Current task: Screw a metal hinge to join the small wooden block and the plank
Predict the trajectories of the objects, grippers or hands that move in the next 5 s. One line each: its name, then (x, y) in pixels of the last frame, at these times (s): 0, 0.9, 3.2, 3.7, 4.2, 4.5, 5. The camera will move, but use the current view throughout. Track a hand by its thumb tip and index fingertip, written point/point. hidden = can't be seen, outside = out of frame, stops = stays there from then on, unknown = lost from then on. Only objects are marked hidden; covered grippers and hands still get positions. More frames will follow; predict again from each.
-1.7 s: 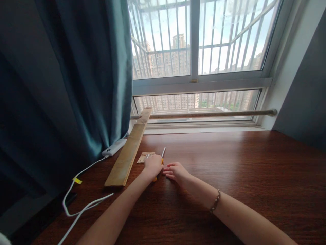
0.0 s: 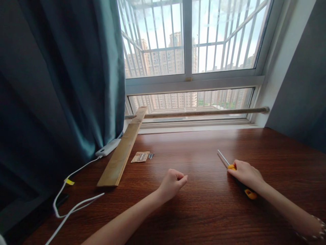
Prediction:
yellow and black screwdriver: (236, 169) (231, 171) (233, 176) stops
long wooden plank: (125, 148) (125, 148) hidden (143, 142) (172, 146) (198, 150) (201, 151)
left hand: (187, 177)/(176, 183) (184, 169)/(176, 182) unknown
right hand: (230, 168)/(234, 171) (226, 173)/(230, 169) (118, 180)/(124, 167) (132, 163)/(133, 165) (163, 172)/(163, 175) (198, 179)/(200, 180) (212, 171)/(215, 174)

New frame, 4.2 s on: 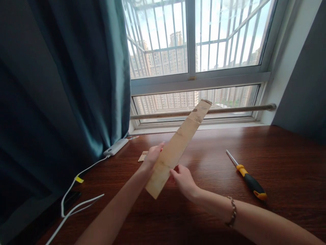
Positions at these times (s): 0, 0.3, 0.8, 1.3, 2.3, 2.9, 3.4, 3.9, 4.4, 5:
yellow and black screwdriver: (246, 175) (246, 175) (246, 175) (246, 175) (246, 175) (246, 175) (249, 168) (257, 166) (258, 166) hidden
long wooden plank: (178, 144) (205, 148) (207, 149) (209, 151) (213, 154) stops
left hand: (165, 142)/(166, 152) (197, 153)/(192, 158) (201, 154)/(199, 159) (202, 152)/(201, 158) (208, 160)/(206, 163) (160, 155)/(161, 156) (163, 161)/(165, 162) (165, 162)/(167, 162) (151, 157)/(156, 152) (152, 157)/(159, 154)
right hand: (171, 170)/(171, 173) (206, 177)/(208, 178) (220, 169)/(223, 172) (221, 169)/(224, 173) (227, 174)/(230, 176) (217, 170)/(222, 175) (252, 169)/(254, 175) (258, 166)/(262, 171) (254, 167)/(261, 170) unknown

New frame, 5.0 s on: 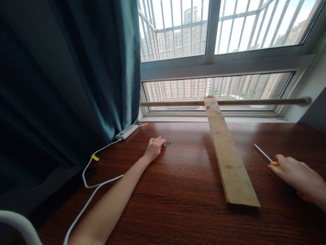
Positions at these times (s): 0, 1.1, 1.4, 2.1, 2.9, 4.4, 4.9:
bunch of dark screws: (167, 144) (167, 144) (167, 141) (168, 132) (194, 157) (228, 131) (249, 156)
left hand: (161, 145)/(167, 141) (164, 144)/(167, 144) (164, 143)/(166, 144) (170, 138)/(170, 131) (194, 162)/(194, 159) (202, 174)/(200, 169) (201, 171)/(200, 171)

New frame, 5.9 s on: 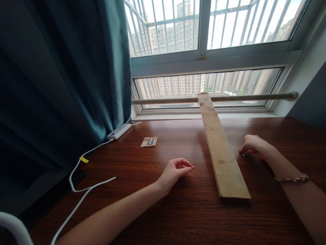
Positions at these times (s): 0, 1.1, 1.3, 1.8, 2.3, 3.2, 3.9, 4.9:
small wooden block: (149, 142) (149, 142) (149, 142) (149, 142) (151, 141) (185, 155) (183, 152) (176, 153)
metal hinge: (151, 142) (151, 142) (151, 142) (151, 142) (152, 142) (186, 159) (189, 158) (194, 154)
left hand: (193, 168)/(193, 168) (193, 169)/(192, 168) (193, 168)/(192, 168) (187, 163)/(187, 161) (156, 144)/(147, 140) (189, 166)/(182, 151) (185, 159)/(186, 157) (183, 157)/(185, 155)
right hand: (241, 152)/(244, 150) (242, 153)/(247, 150) (243, 153)/(246, 150) (240, 142)/(246, 142) (206, 145)/(211, 150) (188, 158)/(190, 159) (188, 157)/(188, 155) (194, 150)/(198, 151)

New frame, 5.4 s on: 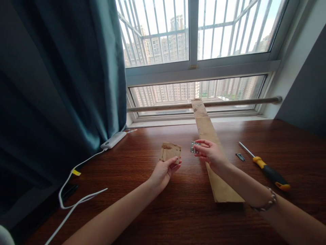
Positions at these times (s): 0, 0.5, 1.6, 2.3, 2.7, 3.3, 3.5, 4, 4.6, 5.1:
small wooden block: (171, 152) (190, 129) stops
metal hinge: (194, 148) (205, 123) (199, 131) stops
left hand: (178, 158)/(178, 155) (197, 135)/(195, 134) stops
right hand: (194, 145)/(196, 143) (205, 123)/(206, 121) (200, 129)/(202, 127) (199, 129)/(203, 128) (216, 127)/(219, 127) (245, 154)/(238, 149) (246, 153)/(240, 149) (206, 122)/(204, 122) (202, 126)/(199, 127) (203, 126)/(201, 126)

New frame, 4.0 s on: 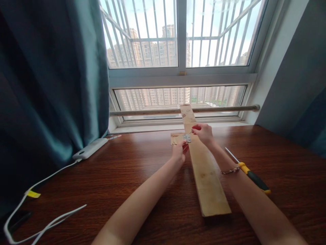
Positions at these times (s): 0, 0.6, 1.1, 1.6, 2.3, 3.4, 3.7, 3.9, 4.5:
single dark screw: (192, 132) (188, 136) (189, 136) (189, 136) (189, 137) (187, 138) stops
right hand: (194, 129)/(193, 129) (190, 133)/(187, 134) (191, 133)/(189, 134) (191, 133)/(188, 133) (192, 134)/(189, 135) (188, 135)/(186, 137) (187, 135)/(184, 136) (187, 135)/(184, 135) (187, 135)/(186, 137)

